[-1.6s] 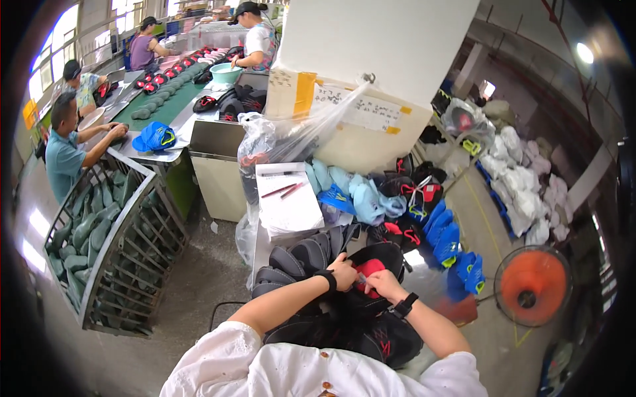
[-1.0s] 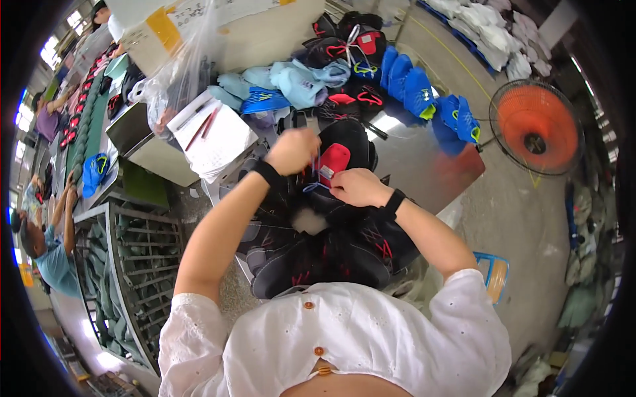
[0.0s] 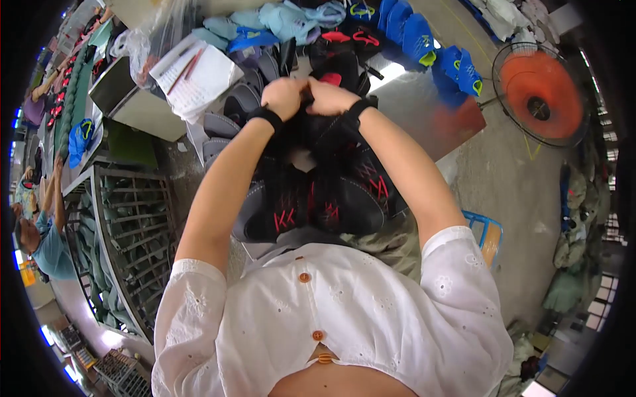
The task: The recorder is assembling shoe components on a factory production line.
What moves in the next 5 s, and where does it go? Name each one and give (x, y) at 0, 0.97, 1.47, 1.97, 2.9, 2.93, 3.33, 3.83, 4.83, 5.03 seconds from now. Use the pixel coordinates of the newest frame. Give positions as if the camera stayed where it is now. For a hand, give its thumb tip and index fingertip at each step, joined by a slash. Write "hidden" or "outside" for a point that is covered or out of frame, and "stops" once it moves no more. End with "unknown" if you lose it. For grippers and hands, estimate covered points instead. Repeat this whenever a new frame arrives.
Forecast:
stack of black and red shoe uppers: (333, 99) (364, 78) stops
large stack of black and red shoe uppers: (358, 198) (358, 198) (358, 198) (358, 198) (383, 123) (388, 122) (384, 117) (398, 118) (405, 120) (400, 113)
fanned bundle of black shoe uppers: (263, 184) (263, 184) (263, 184) (263, 184) (256, 136) (255, 137) (258, 131) stops
blue string: hidden hidden hidden hidden hidden hidden hidden hidden (358, 155) (323, 184)
left hand: (301, 93)/(301, 88) (279, 60)/(280, 63) (297, 94)/(289, 85) (229, 62)/(225, 57) (306, 197)/(311, 188) (302, 198)/(304, 189) (348, 159)/(334, 151) (283, 166)/(297, 170) (371, 178)/(369, 185) (313, 221)/(324, 221)
right hand: (308, 104)/(308, 89) (371, 28)/(381, 14) (295, 44)/(299, 64) (160, 134)/(156, 126) (373, 148)/(393, 142) (382, 146)/(402, 139) (379, 147)/(397, 135) (406, 144)/(419, 125) (417, 132)/(429, 131) (418, 128)/(431, 128)

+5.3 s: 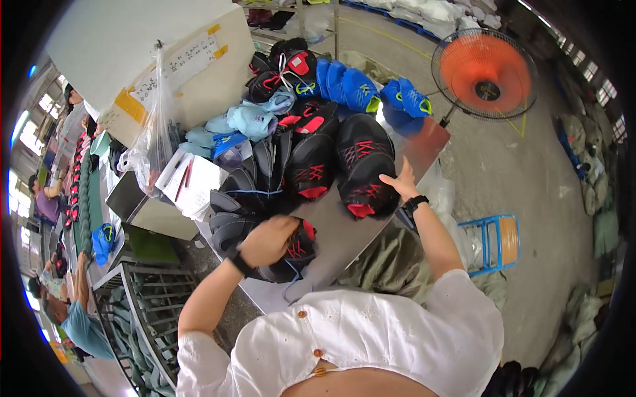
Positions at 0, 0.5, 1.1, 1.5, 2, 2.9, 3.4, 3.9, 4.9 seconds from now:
stack of black and red shoe uppers: (312, 159) (323, 159) (375, 110) (252, 177) (114, 328) (81, 208) (82, 174) (105, 184) (125, 193)
large stack of black and red shoe uppers: (366, 167) (371, 165) (423, 144) (367, 163) (159, 274) (102, 187) (90, 155) (111, 152) (124, 146)
left hand: (290, 242)/(298, 220) (333, 159)/(325, 144) (372, 150)/(380, 133) (245, 222)/(247, 200) (131, 352)/(121, 344) (88, 229)/(84, 222) (84, 189)/(81, 183) (102, 190)/(100, 187) (121, 194)/(117, 199)
right hand: (381, 178)/(404, 157) (388, 170)/(384, 147) (428, 182)/(432, 148) (399, 164)/(386, 138) (162, 259)/(158, 266) (109, 167)/(107, 178) (92, 140)/(93, 147) (118, 159)/(118, 139) (128, 133)/(128, 133)

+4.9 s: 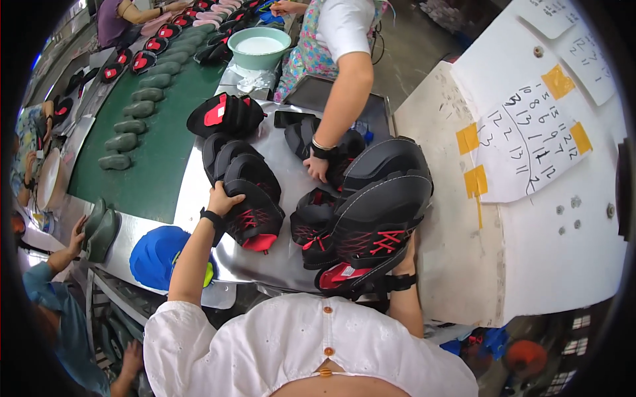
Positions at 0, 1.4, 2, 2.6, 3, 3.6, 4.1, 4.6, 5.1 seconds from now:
stack of black and red shoe uppers: (246, 194) (238, 187) (240, 181) (235, 179) (240, 184) (236, 179) stops
large stack of black and red shoe uppers: (373, 218) (298, 240) (307, 244) (309, 255) (288, 233) (279, 208) (281, 204) (285, 220) (284, 229)
single black and red shoe upper: hidden hidden hidden hidden (317, 270) (304, 260) (313, 238) (300, 236) (291, 244)
small pile of black and red shoe uppers: (316, 223) (316, 223) (316, 223) (316, 223) (316, 223) (316, 223) (316, 223) (316, 223) (348, 221)
left hand: (242, 197)/(222, 182) (263, 221)/(240, 192) (267, 223)/(245, 196) (227, 188)/(225, 180) (244, 199)/(240, 187) (263, 226)/(272, 217) (263, 225)/(270, 197) (277, 245)/(269, 226) (260, 241)/(257, 225)
right hand: (411, 232)/(401, 214) (293, 229)/(305, 201) (310, 223)/(325, 198) (325, 254)/(317, 231) (306, 224)/(305, 201) (330, 257)/(324, 232) (341, 212)/(334, 209) (311, 216)/(308, 197) (344, 237)/(352, 211)

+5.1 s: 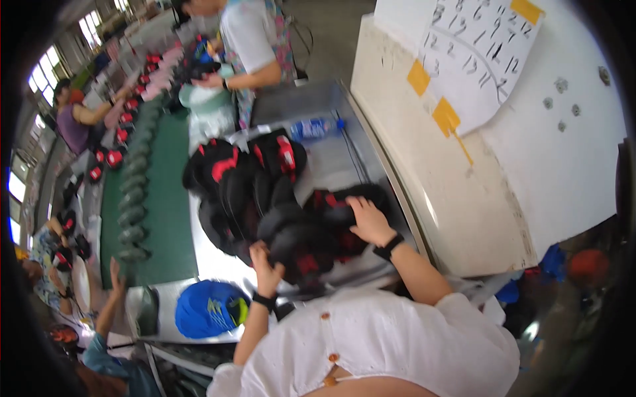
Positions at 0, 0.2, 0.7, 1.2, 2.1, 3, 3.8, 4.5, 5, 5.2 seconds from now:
large stack of black and red shoe uppers: (296, 243) (299, 246) (299, 244) (304, 248) (312, 236) (336, 250) (320, 243) stops
small pile of black and red shoe uppers: (348, 213) (356, 220) (346, 220) (344, 217) (338, 175) (341, 216) stops
left hand: (279, 262)/(270, 249) (289, 266)/(279, 256) (281, 260)/(269, 251) (298, 262)/(274, 244) (309, 247)/(285, 233) (290, 255)/(292, 244) (323, 315)/(318, 295) (329, 308)/(320, 288) (325, 308)/(311, 288) (288, 310)/(268, 296)
right hand: (354, 229)/(350, 201) (364, 240)/(361, 228) (361, 234)/(348, 205) (354, 226)/(347, 215) (365, 191)/(364, 175) (385, 237)/(381, 209) (359, 268)/(359, 246) (335, 305)/(323, 282) (332, 307)/(314, 282) (332, 306)/(318, 287)

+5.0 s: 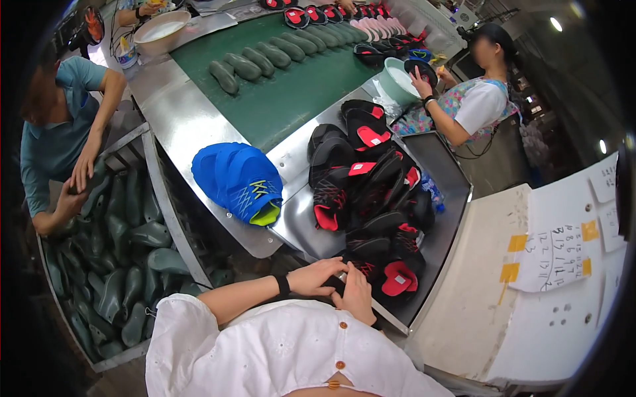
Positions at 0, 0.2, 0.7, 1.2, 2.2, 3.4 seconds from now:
left hand: (332, 289)/(345, 267) (305, 259)/(308, 235) (238, 98)/(221, 66) (253, 82)/(258, 53) (283, 244)/(287, 228) (330, 284)/(337, 267)
right hand: (333, 292)/(349, 265) (333, 292)/(345, 270) (334, 285)/(340, 272) (325, 278)/(332, 266) (321, 281)/(329, 272) (327, 283)/(333, 271)

